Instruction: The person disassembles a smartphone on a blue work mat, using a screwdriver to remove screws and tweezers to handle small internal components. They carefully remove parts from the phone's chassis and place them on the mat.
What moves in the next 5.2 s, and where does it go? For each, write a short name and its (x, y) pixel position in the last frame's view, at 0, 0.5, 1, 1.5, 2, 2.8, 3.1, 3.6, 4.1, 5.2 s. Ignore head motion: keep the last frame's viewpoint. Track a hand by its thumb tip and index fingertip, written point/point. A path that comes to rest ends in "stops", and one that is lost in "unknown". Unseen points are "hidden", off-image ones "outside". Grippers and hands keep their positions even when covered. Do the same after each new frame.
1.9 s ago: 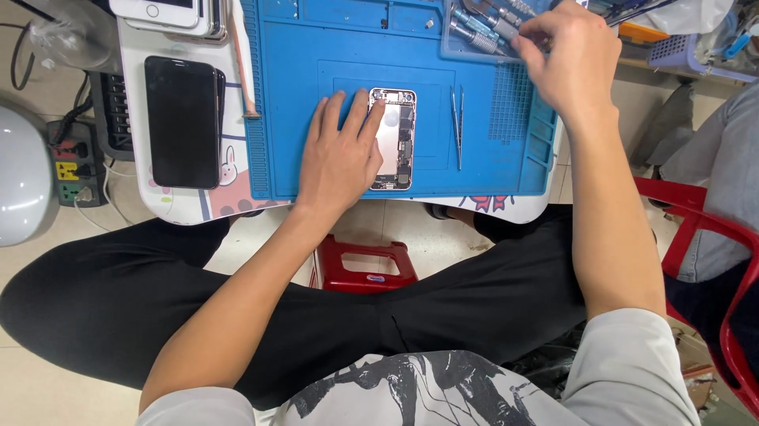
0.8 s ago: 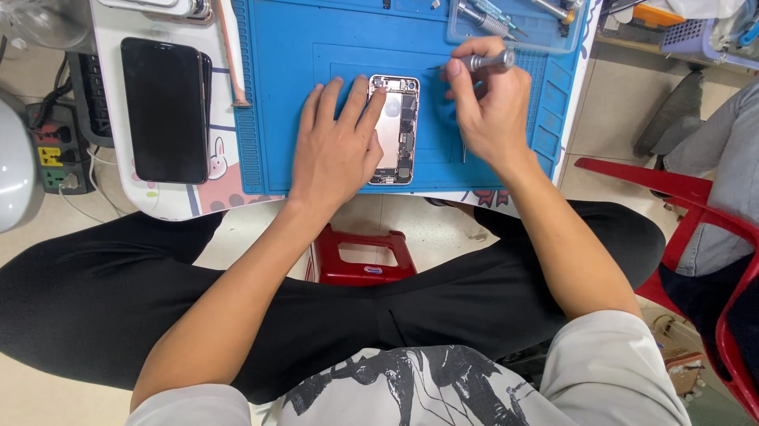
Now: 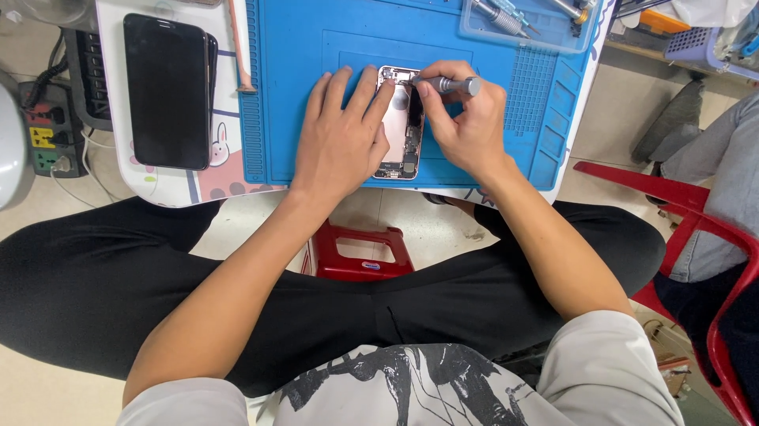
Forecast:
silver precision screwdriver: (445, 86) (447, 83) (444, 82) (444, 83) (443, 84) (434, 70) (424, 66) (423, 72) (429, 64) hidden
right hand: (425, 82)/(424, 76) (425, 79)/(426, 74) (423, 79)/(423, 74) (421, 80)/(421, 75) (421, 81)/(420, 76) (412, 72)/(416, 68) (406, 67)/(408, 67) (397, 74)/(424, 44) (418, 54)/(409, 50) (420, 55)/(407, 41)

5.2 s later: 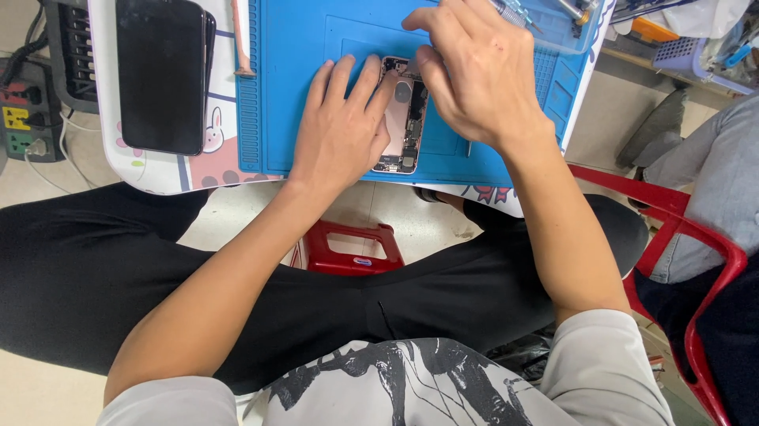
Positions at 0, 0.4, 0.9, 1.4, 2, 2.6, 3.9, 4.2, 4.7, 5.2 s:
silver precision screwdriver: hidden hidden hidden hidden hidden (429, 61) (480, 68) (518, 49) (552, 74) (500, 72)
left hand: (382, 110)/(394, 71) (383, 112)/(395, 70) (382, 111)/(394, 71) (382, 115)/(392, 75) (381, 115)/(391, 75) (382, 112)/(394, 72) (430, 87)/(438, 75) (432, 89)/(438, 79) (439, 100)/(440, 92) (451, 131)/(451, 125)
right hand: (430, 45)/(418, 29) (435, 44)/(419, 27) (422, 36)/(415, 32) (416, 38)/(414, 34) (420, 38)/(412, 33) (440, 32)/(428, 26) (515, 31)/(484, 38) (566, 16)/(539, 33) (589, 41)/(533, 46) (475, 65)/(485, 71)

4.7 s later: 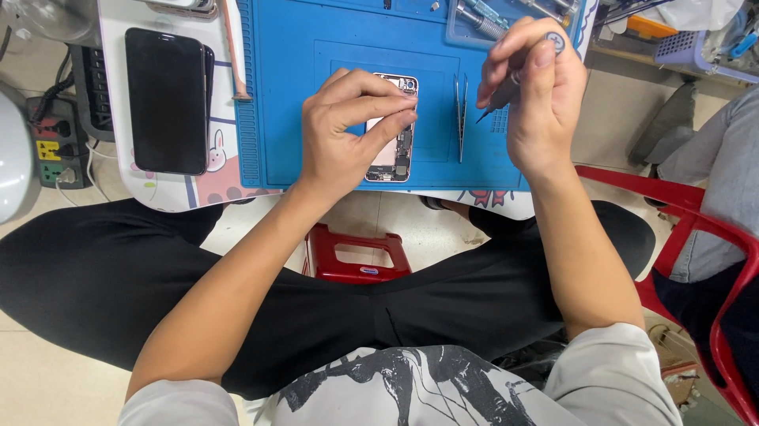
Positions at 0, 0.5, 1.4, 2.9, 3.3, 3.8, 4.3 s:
silver precision screwdriver: (515, 80) (478, 81) (513, 138) (491, 144) (489, 136) stops
left hand: (416, 111)/(415, 104) (426, 139)/(426, 134) (431, 137)/(424, 134) (421, 126)/(418, 129) (417, 128)/(413, 119) (419, 129)/(418, 129) (419, 131)/(419, 129)
right hand: (542, 48)/(497, 55) (453, 76)/(464, 81) (492, 140)/(487, 130) (465, 147)/(463, 130) (465, 137)/(462, 124) stops

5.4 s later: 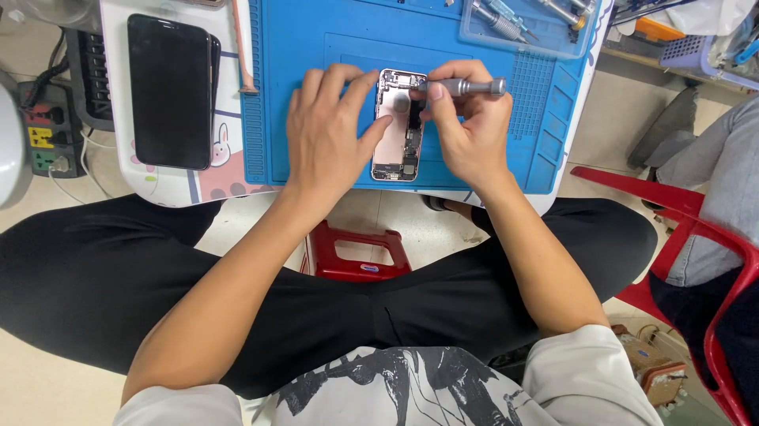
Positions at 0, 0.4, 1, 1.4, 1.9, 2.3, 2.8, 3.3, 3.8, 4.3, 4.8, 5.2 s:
silver precision screwdriver: (454, 88) (444, 74) (451, 66) (448, 68) (448, 68) (445, 67) (430, 79) (425, 80) (424, 78) (417, 74) hidden hidden
left hand: (387, 116)/(374, 75) (390, 126)/(393, 91) (396, 123)/(394, 82) (398, 118)/(392, 82) (396, 111)/(393, 84) (402, 116)/(392, 83) (402, 132)/(386, 91) stops
right hand: (434, 84)/(431, 79) (425, 71)/(424, 68) (430, 61)/(429, 58) (428, 62)/(426, 60) (428, 63)/(427, 60) (424, 63)/(424, 60) (407, 78)/(410, 78) (404, 81)/(404, 77) (404, 81)/(403, 79) (396, 76)/(396, 76) (395, 51)/(410, 48) (415, 47)/(397, 36)

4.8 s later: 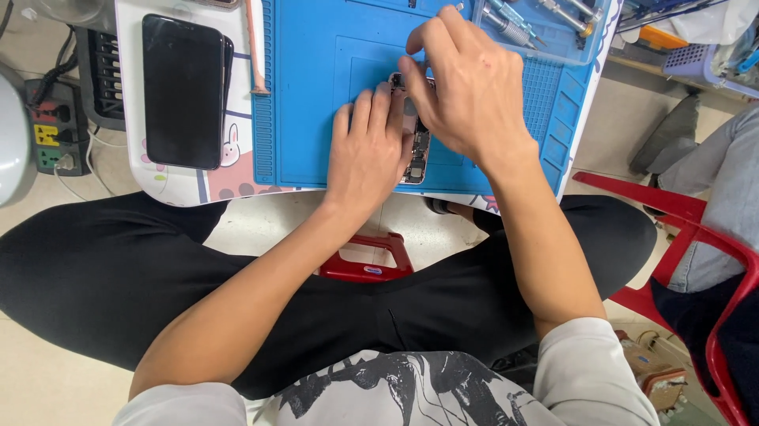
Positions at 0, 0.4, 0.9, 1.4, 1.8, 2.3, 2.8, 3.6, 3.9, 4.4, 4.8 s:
silver precision screwdriver: hidden hidden hidden (467, 47) (459, 32) (424, 39) (423, 39) (437, 33) (509, 13) (561, 4) (560, 5)
right hand: (407, 54)/(422, 52) (427, 51)/(410, 39) (411, 51)/(405, 41) (476, 27)/(471, 22) (465, 17)/(453, 28) (429, 32)/(420, 33) (429, 33)/(420, 31) (444, 27)/(433, 26) (523, 7)/outside outside outside

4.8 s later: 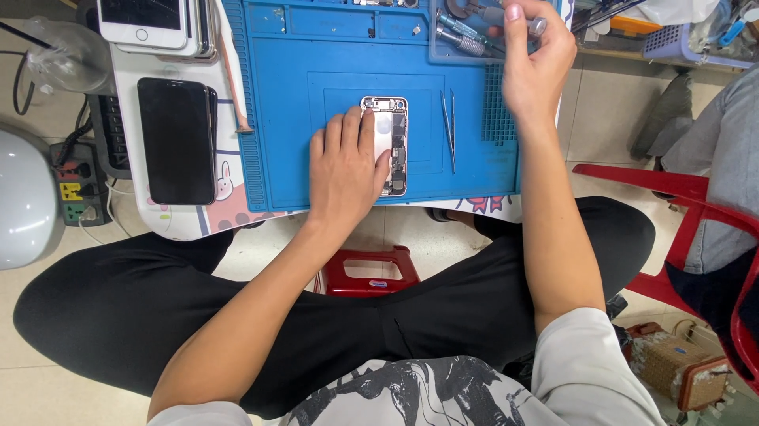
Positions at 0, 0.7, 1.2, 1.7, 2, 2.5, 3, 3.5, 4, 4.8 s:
silver precision screwdriver: (500, 17) (502, 18) (492, 15) (493, 19) (508, 33) (487, 18) (489, 18) (492, 17) (494, 16) outside
right hand: (517, 10)/(500, 9) (516, 11)/(502, 11) (506, 11)/(495, 4) (501, 15)/(490, 10) (499, 21)/(492, 14) (480, 17)/(490, 10) (495, 18)/(485, 12) outside/(482, 2) outside/(482, 7) outside

